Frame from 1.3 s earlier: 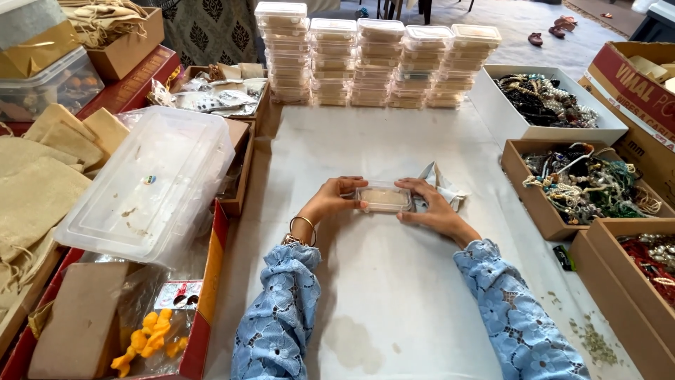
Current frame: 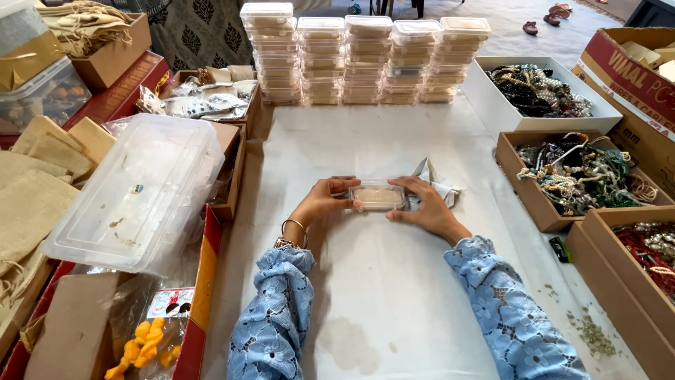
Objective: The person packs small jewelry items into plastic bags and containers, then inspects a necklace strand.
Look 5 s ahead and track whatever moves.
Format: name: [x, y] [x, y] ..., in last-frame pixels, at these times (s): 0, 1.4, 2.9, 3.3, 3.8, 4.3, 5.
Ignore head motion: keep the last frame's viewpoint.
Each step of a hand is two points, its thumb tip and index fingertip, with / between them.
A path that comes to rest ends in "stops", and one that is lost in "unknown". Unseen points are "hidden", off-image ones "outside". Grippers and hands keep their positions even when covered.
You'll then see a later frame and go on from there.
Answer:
white wiping cloth: [433, 185] [398, 177] [382, 185] [395, 190] [383, 186] [394, 187] [383, 189]
left hand: [359, 206]/[360, 183] [380, 210]/[360, 173] [377, 214]/[360, 177] [377, 215]/[361, 176] [372, 209]/[360, 177] [375, 212]/[363, 176] [377, 214]/[361, 176]
right hand: [391, 216]/[390, 182] [389, 192]/[390, 174] [381, 199]/[371, 181] [394, 194]/[384, 189] [369, 205]/[368, 178] [378, 209]/[362, 191] [385, 203]/[373, 189]

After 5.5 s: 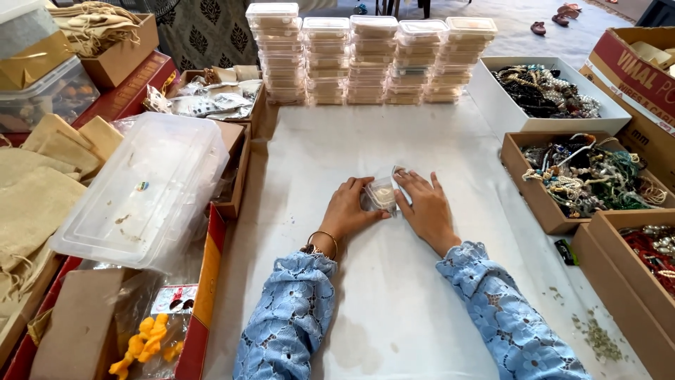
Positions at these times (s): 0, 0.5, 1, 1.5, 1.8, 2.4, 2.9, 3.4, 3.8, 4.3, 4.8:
white wiping cloth: [402, 177] [400, 191] [399, 178] [392, 190] [401, 182] [401, 186] [401, 190] [399, 184] [400, 198] [398, 195] [405, 183]
right hand: [396, 192]/[395, 175] [387, 211]/[373, 193] [399, 196]/[392, 178] [376, 209]/[376, 182] [385, 201]/[395, 175] [394, 203]/[384, 197] [377, 213]/[369, 190] [391, 196]/[394, 177] [391, 205]/[382, 201] [388, 207]/[380, 197] [390, 196]/[393, 173]

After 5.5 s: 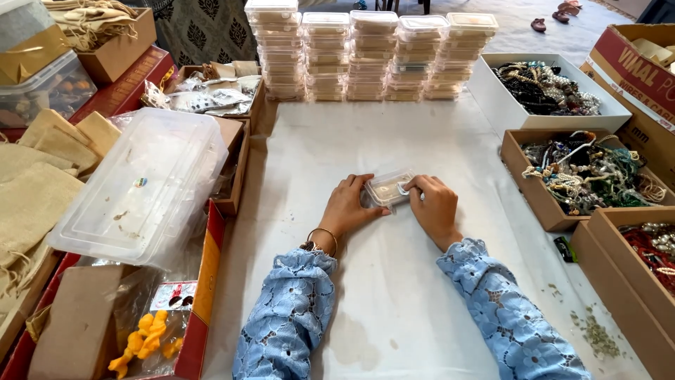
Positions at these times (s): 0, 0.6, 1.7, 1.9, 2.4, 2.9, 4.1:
left hand: [388, 215]/[371, 175] [380, 207]/[369, 175] [374, 211]/[369, 176] [385, 211]/[370, 176] [386, 214]/[370, 176] [387, 214]/[371, 175] [380, 210]/[370, 175]
right hand: [414, 186]/[407, 188] [377, 204]/[378, 176] [372, 211]/[370, 182] [381, 200]/[387, 173] [387, 198]/[387, 190] [388, 194]/[396, 169] [381, 208]/[374, 190]

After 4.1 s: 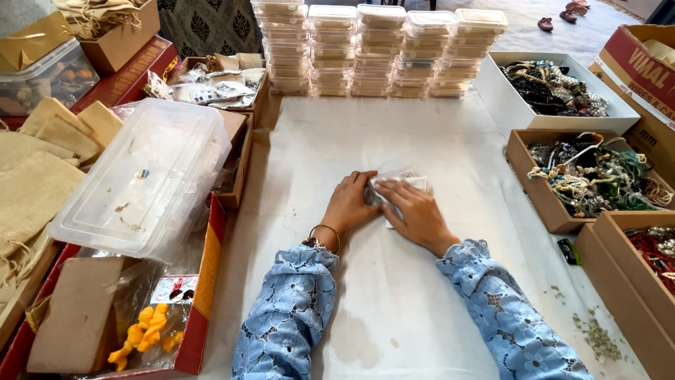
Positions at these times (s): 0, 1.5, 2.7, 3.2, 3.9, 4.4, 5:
white wiping cloth: [404, 188] [405, 181] [409, 184] [403, 183] [405, 182] [409, 184] [405, 201]
right hand: [385, 206]/[378, 187] [382, 199]/[387, 169] [390, 193]/[402, 166] [387, 198]/[389, 192] [375, 213]/[374, 181] [392, 188]/[407, 168] [381, 203]/[396, 197]

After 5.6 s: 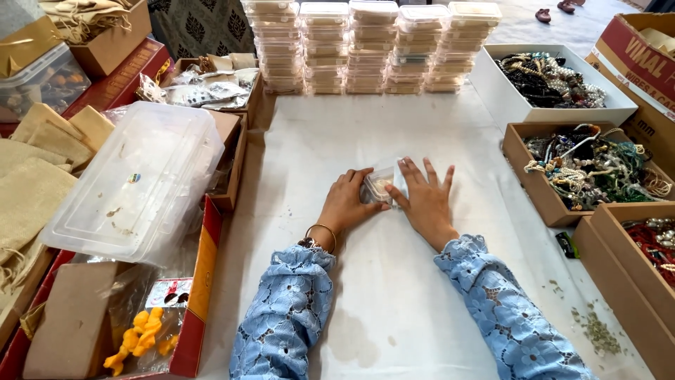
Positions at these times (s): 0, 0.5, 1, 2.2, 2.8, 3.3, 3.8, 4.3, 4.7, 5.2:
small clear plastic box: [387, 184] [388, 182] [389, 183] [390, 182] [390, 184] [388, 184] [395, 183] [394, 172] [392, 173] [390, 125]
white wiping cloth: [405, 180] [409, 182] [410, 196] [402, 189] [415, 182] [409, 181] [428, 184] [424, 188] stops
left hand: [386, 208]/[370, 168] [375, 204]/[371, 168] [387, 208]/[370, 169] [387, 208]/[371, 168] [389, 209]/[371, 168] [382, 206]/[373, 168] [389, 208]/[371, 168] [382, 185]/[371, 161] [380, 179]/[375, 154] [379, 166]/[349, 130]
right hand: [385, 191]/[399, 161] [371, 213]/[373, 179] [390, 185]/[399, 186] [397, 191]/[391, 189] [412, 179]/[410, 169] [376, 204]/[377, 170] [427, 171]/[428, 159] [408, 181]/[411, 153] [406, 182]/[410, 157] [397, 149]/[398, 128]

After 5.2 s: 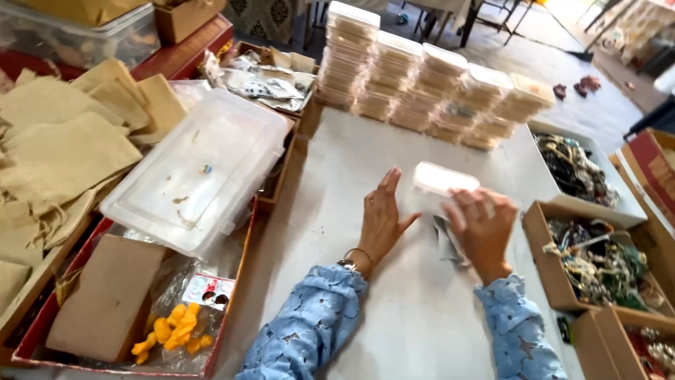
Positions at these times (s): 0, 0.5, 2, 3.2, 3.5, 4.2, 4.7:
small clear plastic box: [444, 183] [410, 60] [388, 41] stops
left hand: [422, 217]/[403, 177] [412, 235]/[405, 206] [414, 232]/[406, 215] [423, 270]/[418, 246] [419, 276]/[416, 251] stops
right hand: [445, 206]/[453, 189] [411, 79]/[413, 60] [374, 232]/[365, 223] unknown

